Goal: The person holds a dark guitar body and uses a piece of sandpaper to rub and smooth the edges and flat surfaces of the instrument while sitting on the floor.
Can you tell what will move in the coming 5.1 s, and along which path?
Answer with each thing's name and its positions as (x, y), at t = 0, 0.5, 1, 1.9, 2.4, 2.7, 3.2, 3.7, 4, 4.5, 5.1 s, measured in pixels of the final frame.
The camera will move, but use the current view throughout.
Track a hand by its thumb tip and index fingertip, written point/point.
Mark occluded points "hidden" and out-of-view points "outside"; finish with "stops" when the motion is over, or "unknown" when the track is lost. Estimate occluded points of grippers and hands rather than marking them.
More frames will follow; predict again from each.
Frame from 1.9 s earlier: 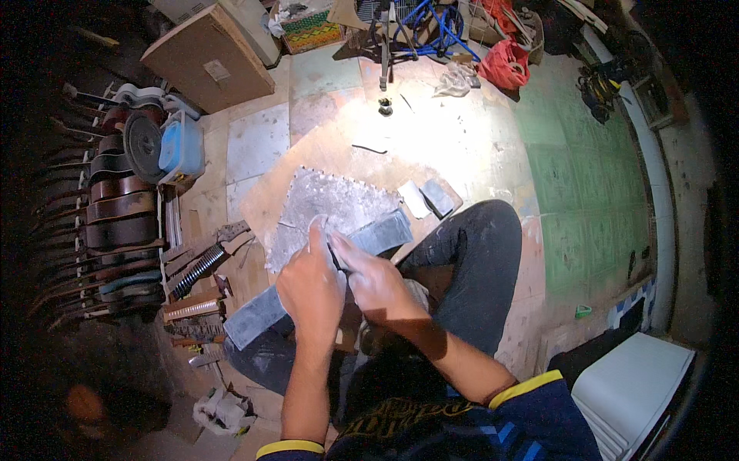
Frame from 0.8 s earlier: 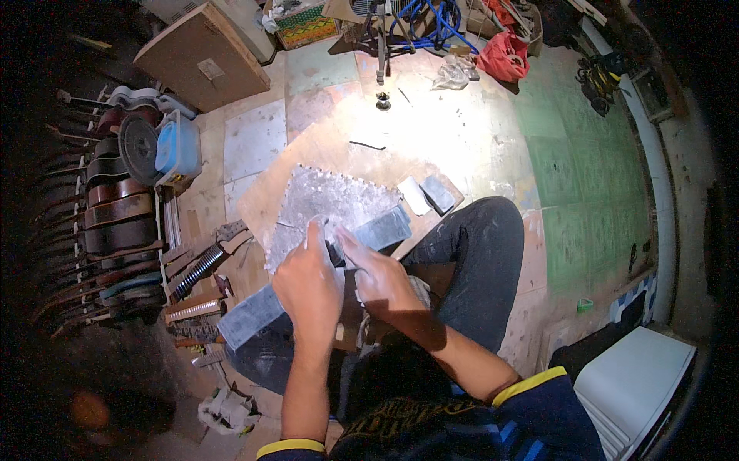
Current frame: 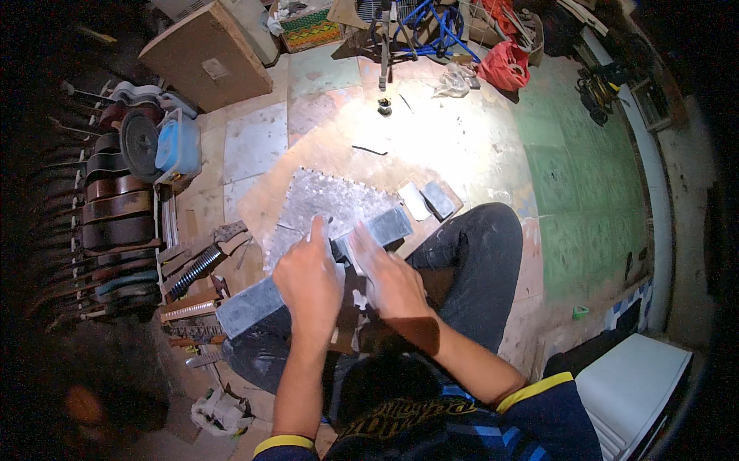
dark grey guitar body: (323, 263) (326, 264) (325, 263) (319, 264) (320, 261) (316, 256) (317, 258) (318, 253) (311, 253) (320, 255) (321, 248)
piece of white sandpaper: (356, 247) (366, 256) (369, 263) (367, 269) (362, 210) (366, 196) (347, 226) (360, 213) (404, 221) (358, 280) (337, 288)
left hand: (323, 256)/(317, 219) (322, 253)/(318, 218) (321, 251)/(321, 217) (313, 242)/(313, 208) (316, 236)/(309, 205) (312, 229)/(303, 197) (312, 230)/(303, 200) (312, 229)/(303, 198) (304, 232)/(295, 196) (314, 243)/(314, 210) (311, 238)/(312, 208)
right hand: (378, 277)/(354, 235) (383, 284)/(359, 243) (386, 287)/(361, 245) (395, 296)/(363, 267) (383, 238)/(361, 195) (378, 231)/(354, 190) (366, 255)/(346, 222) (374, 244)/(354, 211) (418, 241)/(398, 210) (371, 281)/(354, 221) (360, 288)/(336, 245)

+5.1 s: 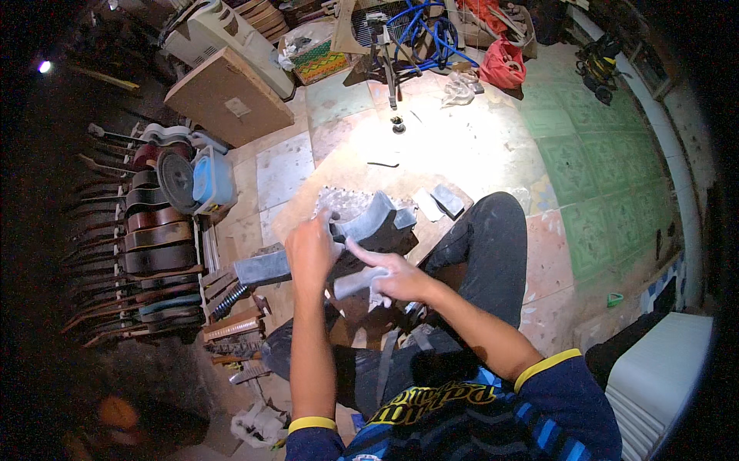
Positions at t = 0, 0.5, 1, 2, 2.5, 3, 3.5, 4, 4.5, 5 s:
dark grey guitar body: (341, 251) (329, 238) (327, 229) (331, 221) (333, 222) (325, 226) (326, 226) (326, 229) (325, 237) (335, 261)
piece of white sandpaper: (356, 282) (341, 211) (349, 176) (338, 195) (322, 202) (338, 190) (399, 207) (406, 220) (413, 221) (407, 223)
left hand: (332, 243)/(329, 218) (319, 221)/(313, 201) (313, 210)/(307, 194) (316, 207)/(308, 191) (310, 205)/(301, 189) (310, 211)/(301, 196) (314, 213)/(296, 190) (315, 199)/(301, 196) (319, 197)/(307, 200) (317, 272)/(305, 256)
right hand: (376, 282)/(352, 245) (347, 233)/(338, 202) (352, 206)/(350, 169) (332, 217)/(334, 189) (312, 228)/(316, 198) (323, 218)/(330, 190) (411, 214)/(401, 211) (421, 224)/(412, 226) (431, 227)/(419, 225) (417, 224)/(419, 211)

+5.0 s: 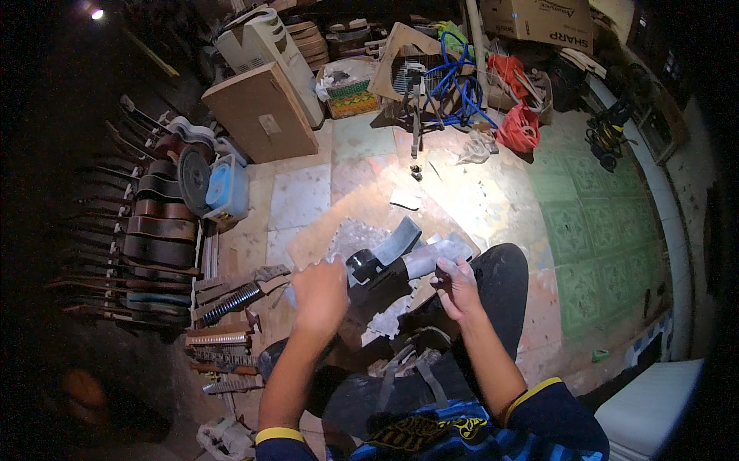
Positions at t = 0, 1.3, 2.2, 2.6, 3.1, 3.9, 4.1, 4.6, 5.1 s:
dark grey guitar body: (360, 282) (382, 287) (386, 288) (385, 282) (391, 287) stops
piece of white sandpaper: (430, 258) (405, 291) (401, 316) (425, 263) (413, 292) (405, 305) (406, 303) (406, 312) (408, 289)
left hand: (341, 290)/(333, 273) (370, 343)/(360, 346) (389, 351)/(381, 354) (379, 351)/(376, 350) (383, 353)/(376, 360) (399, 363)/(388, 364) (399, 365)/(388, 364) (397, 365)/(395, 365) (384, 355)/(377, 356)
right hand: (440, 260)/(441, 250) (415, 312)/(403, 276) (414, 323)/(401, 284) (439, 292)/(418, 261) (422, 318)/(404, 280) (426, 313)/(397, 296) (427, 316)/(394, 300) (430, 329)/(398, 309) (423, 316)/(398, 284)

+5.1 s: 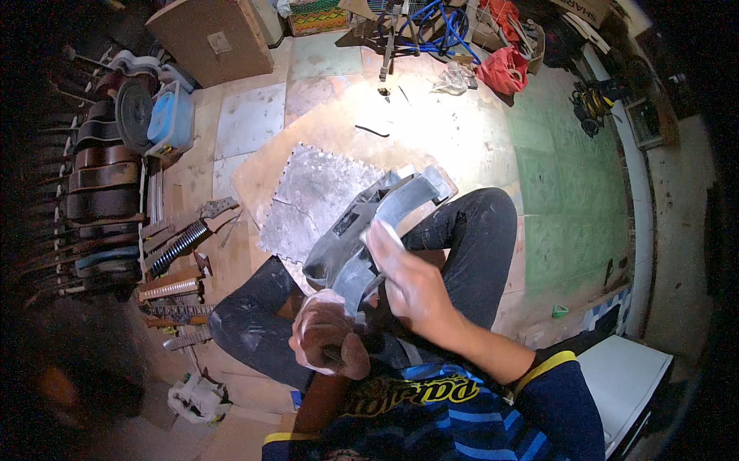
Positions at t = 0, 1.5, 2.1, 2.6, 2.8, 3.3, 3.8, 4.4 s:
piece of white sandpaper: (382, 239) (354, 239) (353, 264) (360, 246) (374, 224) (377, 224) (376, 221) (378, 240)
left hand: (358, 332)/(348, 333) (343, 317)/(323, 320) (350, 324)/(330, 317) (346, 320)/(332, 316) (340, 327)/(334, 325) (343, 327)/(334, 324) (346, 324)/(341, 328) (350, 326)/(340, 324)
right hand: (399, 273)/(370, 233) (369, 282)/(347, 245) (364, 297)/(347, 257) (376, 275)/(353, 234) (390, 258)/(369, 214) (396, 259)/(369, 214) (395, 263)/(372, 224) (394, 267)/(372, 227)

